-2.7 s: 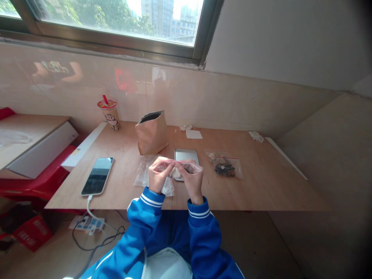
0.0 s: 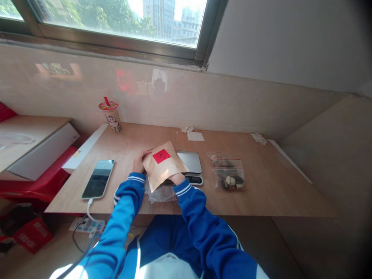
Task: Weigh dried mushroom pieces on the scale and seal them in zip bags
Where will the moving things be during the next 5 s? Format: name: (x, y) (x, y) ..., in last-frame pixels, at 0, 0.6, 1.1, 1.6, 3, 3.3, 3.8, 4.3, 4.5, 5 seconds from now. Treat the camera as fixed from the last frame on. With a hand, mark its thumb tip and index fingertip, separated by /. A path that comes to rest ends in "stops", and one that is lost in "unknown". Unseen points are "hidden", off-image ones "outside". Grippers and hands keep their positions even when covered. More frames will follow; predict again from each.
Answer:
kraft paper pouch with red label: (163, 164) (165, 167) (165, 164) (163, 159) (158, 138) (158, 138) (158, 138) (160, 139) (163, 145) (163, 156)
small handful of dried mushroom pieces: hidden hidden hidden hidden (198, 151) (193, 153) (190, 157) (192, 155) stops

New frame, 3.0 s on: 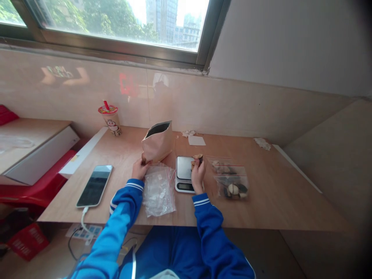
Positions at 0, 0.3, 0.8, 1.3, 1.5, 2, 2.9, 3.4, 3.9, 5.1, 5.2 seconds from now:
kraft paper pouch with red label: (158, 143) (157, 143) (157, 143) (159, 144) (162, 151) (162, 161) (163, 164) (160, 167) (160, 166) (159, 158) (159, 157)
small handful of dried mushroom pieces: (198, 160) (193, 161) (190, 165) stops
right hand: (198, 160)/(195, 161) (193, 159)/(190, 161) (198, 163)/(195, 160) (205, 164)/(201, 155) (188, 162)/(177, 157) (169, 168)/(161, 168) unknown

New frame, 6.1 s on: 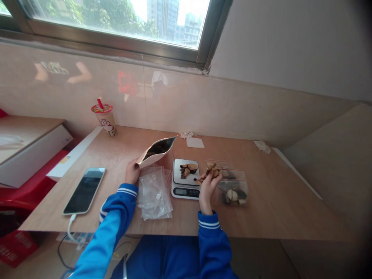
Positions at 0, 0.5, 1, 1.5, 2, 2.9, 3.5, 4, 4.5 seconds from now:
kraft paper pouch with red label: (157, 153) (156, 150) (156, 149) (156, 149) (155, 149) (149, 140) stops
handful of dried mushroom slices: (209, 173) (208, 168) (213, 182) (203, 176) (200, 175) (212, 187) hidden hidden hidden
left hand: (141, 165)/(144, 161) (142, 165)/(144, 161) (142, 166)/(143, 162) (143, 166)/(143, 162) (143, 165)/(143, 162) (144, 162)/(141, 159) (148, 171)/(150, 170) (165, 195)/(163, 182) (165, 194)/(163, 180)
right hand: (211, 170)/(214, 168) (210, 169)/(214, 167) (213, 184)/(217, 181) (204, 179)/(206, 175) (203, 178)/(203, 177) (215, 185)/(216, 183) (208, 172)/(207, 166) (208, 168)/(207, 161) (206, 185)/(204, 175)

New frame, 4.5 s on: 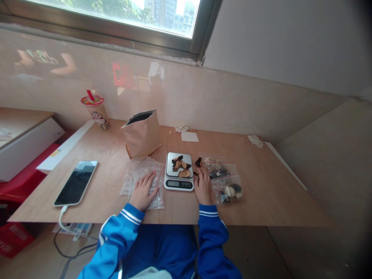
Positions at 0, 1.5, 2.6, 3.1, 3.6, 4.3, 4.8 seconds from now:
right hand: (198, 177)/(197, 168) (201, 177)/(198, 170) (201, 177)/(198, 171) (183, 172)/(183, 168) (193, 166)/(190, 160) (205, 164)/(203, 158) (201, 171)/(202, 163)

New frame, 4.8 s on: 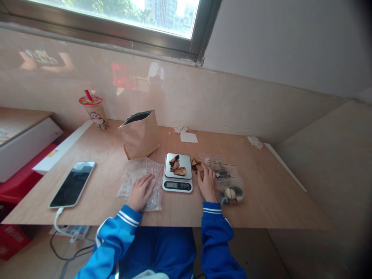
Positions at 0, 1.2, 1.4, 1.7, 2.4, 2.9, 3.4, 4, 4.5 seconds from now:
right hand: (200, 172)/(201, 164) (198, 180)/(196, 173) (198, 181)/(196, 175) (198, 181)/(196, 175) (198, 181)/(196, 168) (200, 165)/(197, 158) (198, 163)/(197, 156) (206, 161)/(205, 161) (195, 169)/(195, 165)

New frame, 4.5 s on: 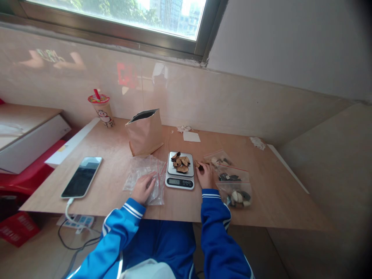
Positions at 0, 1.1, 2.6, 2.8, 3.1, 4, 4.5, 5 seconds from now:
tan dried mushroom slice: hidden (204, 163) (204, 163) (204, 163) (204, 163) (204, 163) (204, 163) (189, 168)
dark-edged dried mushroom slice: (199, 167) (188, 168) stops
broad dried mushroom slice: (182, 169) (182, 169) (176, 169) (177, 170) (176, 171) (205, 178) hidden hidden
right hand: (197, 167)/(197, 163) (206, 178)/(202, 174) (180, 176)/(177, 169) (180, 174)/(176, 172) (180, 174)/(176, 173) (204, 177)/(202, 174) (204, 166)/(202, 160) (189, 170)/(192, 165)

